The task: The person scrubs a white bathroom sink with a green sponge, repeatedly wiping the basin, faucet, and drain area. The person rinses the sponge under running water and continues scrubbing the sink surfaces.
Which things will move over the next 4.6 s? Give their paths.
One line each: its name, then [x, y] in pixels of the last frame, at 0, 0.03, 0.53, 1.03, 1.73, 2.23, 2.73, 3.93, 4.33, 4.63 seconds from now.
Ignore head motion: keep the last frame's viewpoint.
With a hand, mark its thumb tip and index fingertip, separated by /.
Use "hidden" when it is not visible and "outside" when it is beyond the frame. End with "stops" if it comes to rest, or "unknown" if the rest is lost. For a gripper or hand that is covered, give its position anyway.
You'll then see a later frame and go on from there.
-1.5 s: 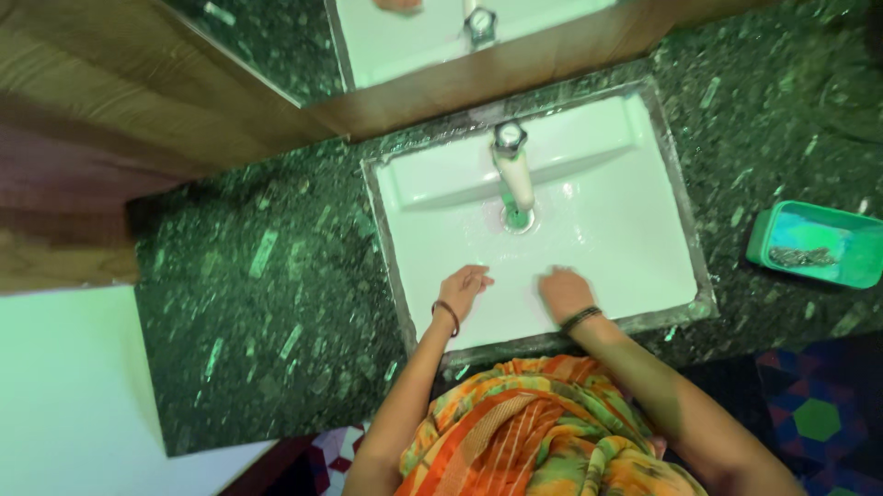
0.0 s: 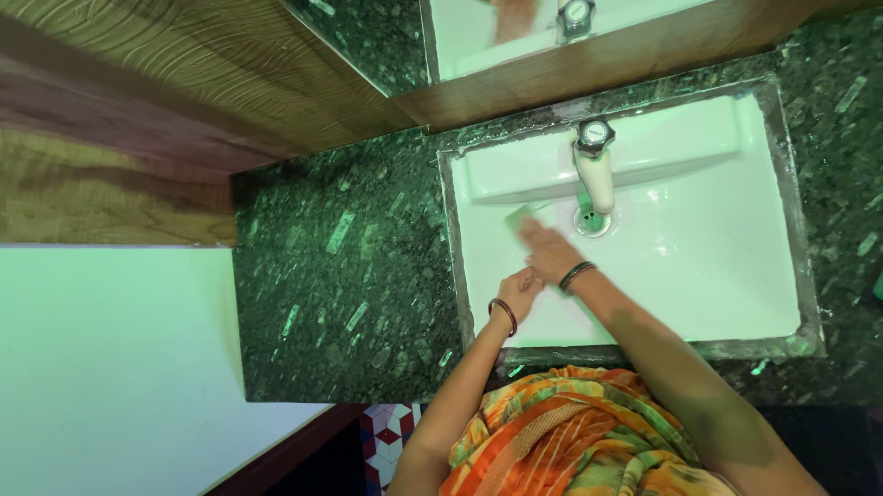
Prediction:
green scouring sponge: [523, 220] [511, 226] [627, 232] [653, 193] [727, 160] [738, 175] [739, 243] [702, 249] [590, 321] [687, 287]
right hand: [534, 260]/[530, 225] [526, 264]/[516, 231] [645, 263]/[643, 238] [607, 246]/[637, 200] [675, 224]/[714, 173] [664, 231]/[712, 183] [659, 284]/[706, 244] [696, 264]/[691, 246] [589, 325]/[586, 325] [682, 289]/[679, 290]

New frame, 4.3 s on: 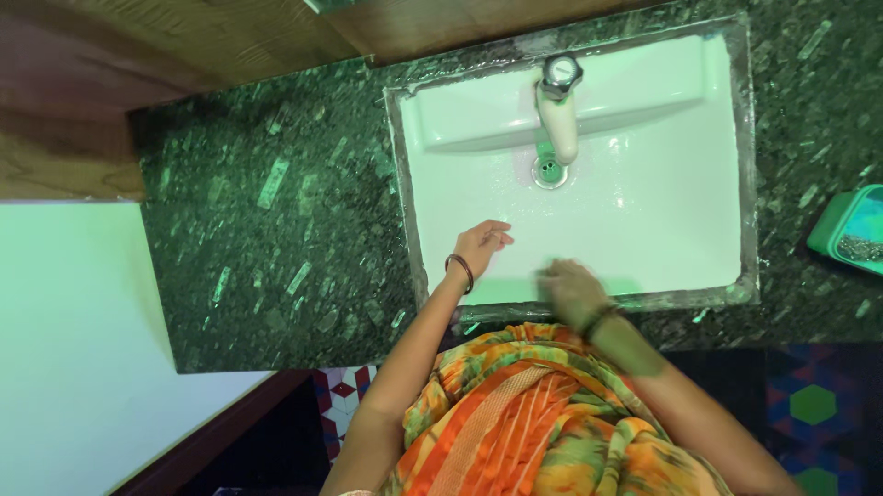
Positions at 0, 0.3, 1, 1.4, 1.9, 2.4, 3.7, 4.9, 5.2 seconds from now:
green scouring sponge: [549, 278] [642, 243] [642, 162] [494, 237] [595, 144] [482, 243] [450, 250] [598, 200] [512, 237]
left hand: [497, 235]/[507, 228] [496, 236]/[507, 229] [486, 226]/[492, 216] [476, 217]/[483, 206] [478, 222]/[481, 209] [449, 215]/[460, 203] [500, 242]/[510, 242] [425, 223]/[441, 219] [416, 223]/[432, 217]
right hand: [548, 283]/[544, 282] [637, 245]/[634, 246] [619, 208]/[633, 170] [494, 290]/[485, 259] [542, 197]/[574, 173] [495, 276]/[468, 251] [458, 258]/[451, 225] [562, 246]/[587, 199] [502, 287]/[507, 244]

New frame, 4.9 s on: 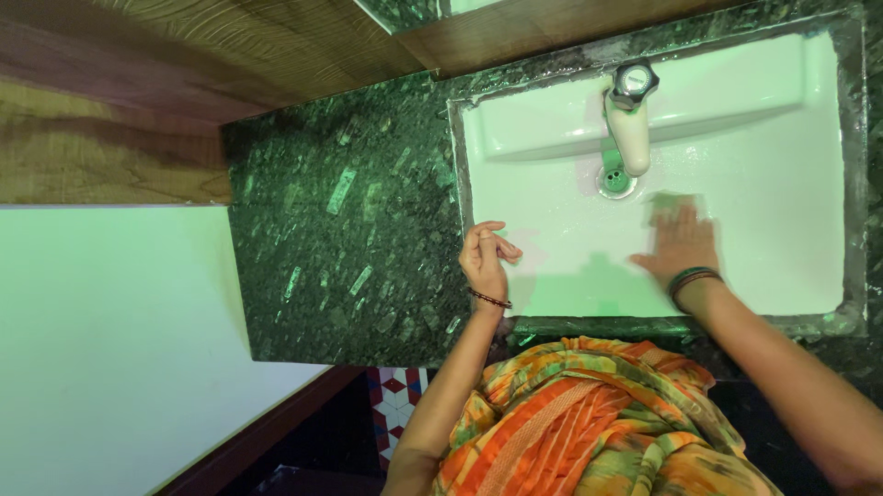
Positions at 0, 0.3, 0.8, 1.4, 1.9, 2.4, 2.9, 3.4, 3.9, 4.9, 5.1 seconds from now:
green scouring sponge: [673, 209] [574, 246] [648, 273] [637, 251] [673, 277] [650, 242] [641, 236] [641, 240] [640, 233] [717, 245] [716, 255]
left hand: [485, 229]/[502, 226] [477, 229]/[492, 223] [466, 235]/[481, 228] [589, 252]/[590, 240] [672, 285]/[667, 262] [642, 238]/[630, 243] [632, 234]/[621, 249] [634, 236]/[623, 247] [629, 233]/[619, 246] [708, 258]/[698, 252] [715, 272]/[708, 264]
right hand: [630, 257]/[660, 208] [562, 297]/[570, 252] [653, 321]/[644, 276] [634, 290]/[635, 262] [682, 285]/[682, 271] outside outside unknown

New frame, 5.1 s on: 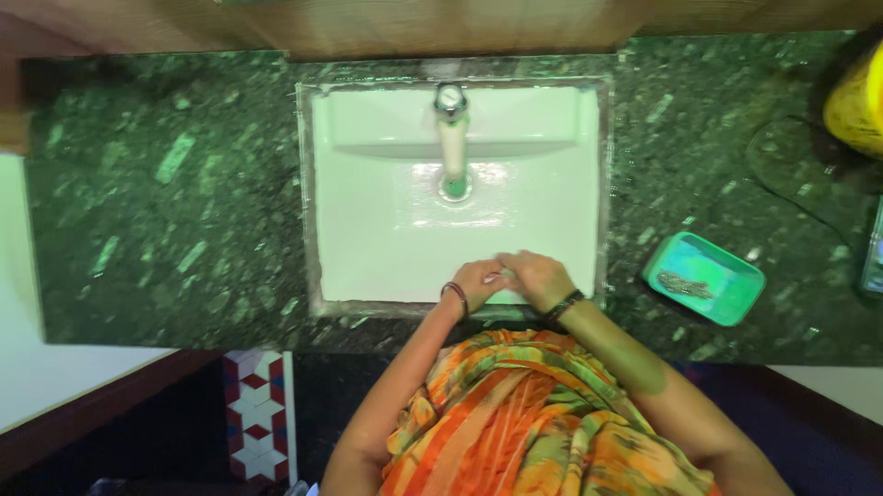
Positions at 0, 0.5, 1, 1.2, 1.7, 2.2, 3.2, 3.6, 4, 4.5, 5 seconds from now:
green scouring sponge: [505, 265] [511, 234] [553, 169] [507, 238] [490, 166] [521, 186] [438, 190] [435, 190] [438, 193] [426, 189] [446, 193]
left hand: [507, 279]/[504, 272] [429, 275]/[431, 253] [405, 278]/[403, 250] [404, 277]/[404, 249] [407, 272]/[410, 242] [407, 272]/[412, 242] [410, 264]/[417, 234] [417, 256]/[427, 224] [421, 254]/[431, 219] [424, 254]/[420, 205] [426, 255]/[417, 203]
right hand: [507, 281]/[501, 258] [492, 274]/[499, 236] [511, 223]/[539, 174] [491, 267]/[521, 228] [452, 210]/[487, 175] [486, 222]/[519, 189] [422, 231]/[433, 191] [424, 224]/[423, 189] [436, 221]/[428, 195] [422, 222]/[431, 187] [435, 228]/[430, 189]

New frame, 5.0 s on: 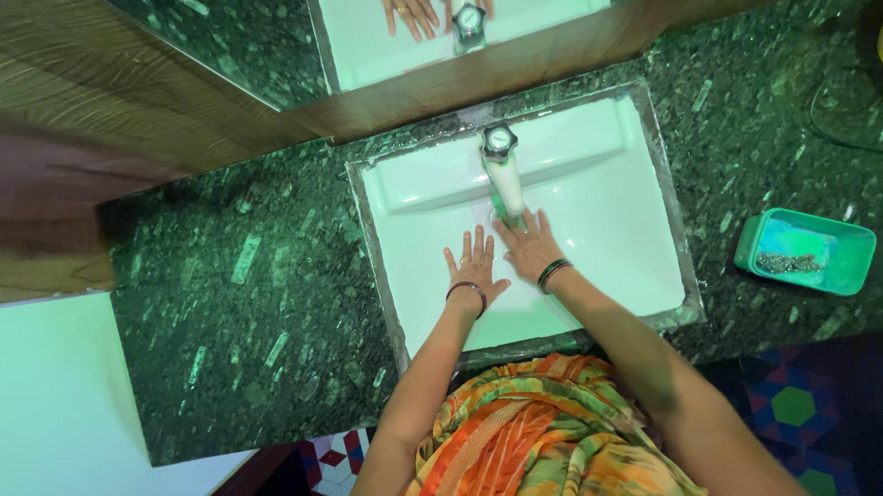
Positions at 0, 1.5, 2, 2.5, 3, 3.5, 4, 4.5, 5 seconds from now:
green scouring sponge: [515, 222] [536, 197] [638, 203] [628, 188] [571, 191] [635, 246] [639, 205] [639, 294] [525, 307]
left hand: [507, 286]/[487, 237] [497, 286]/[490, 241] [500, 285]/[492, 241] [500, 284]/[493, 241] [500, 285]/[493, 242] [497, 290]/[493, 248] [495, 300]/[492, 270] [494, 304]/[490, 276] [491, 305]/[489, 279]
right hand: [510, 257]/[499, 222] [521, 244]/[536, 200] [598, 258]/[632, 206] [599, 253]/[623, 201] [548, 252]/[565, 198] [602, 291]/[628, 251] [589, 256]/[630, 215] [608, 318]/[619, 307] [530, 336]/[526, 301]

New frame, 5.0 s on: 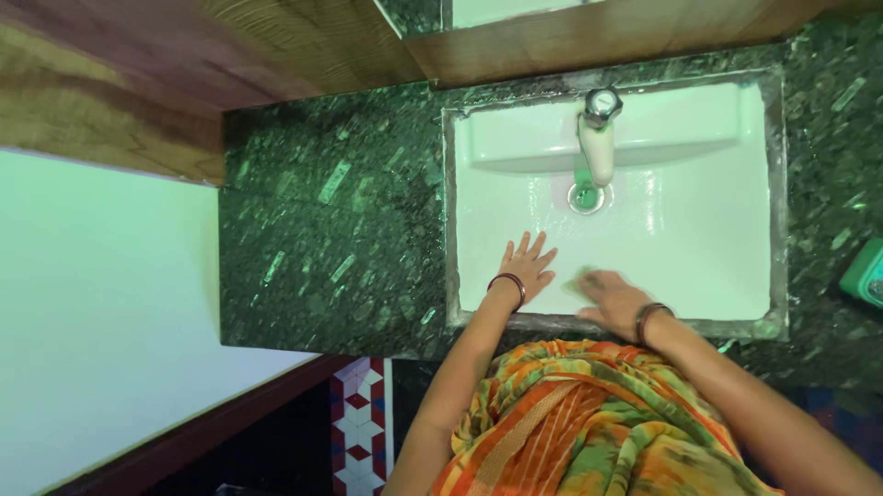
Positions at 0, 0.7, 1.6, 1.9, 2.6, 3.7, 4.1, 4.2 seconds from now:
green scouring sponge: [585, 282] [646, 219] [583, 199] [586, 199] [531, 202] [622, 258] [662, 199] [668, 195]
right hand: [584, 310]/[587, 277] [605, 262]/[632, 220] [580, 241]/[572, 203] [570, 245]/[564, 206] [520, 242]/[524, 204] [646, 248]/[637, 239] [615, 236]/[626, 215] [617, 235]/[639, 202]

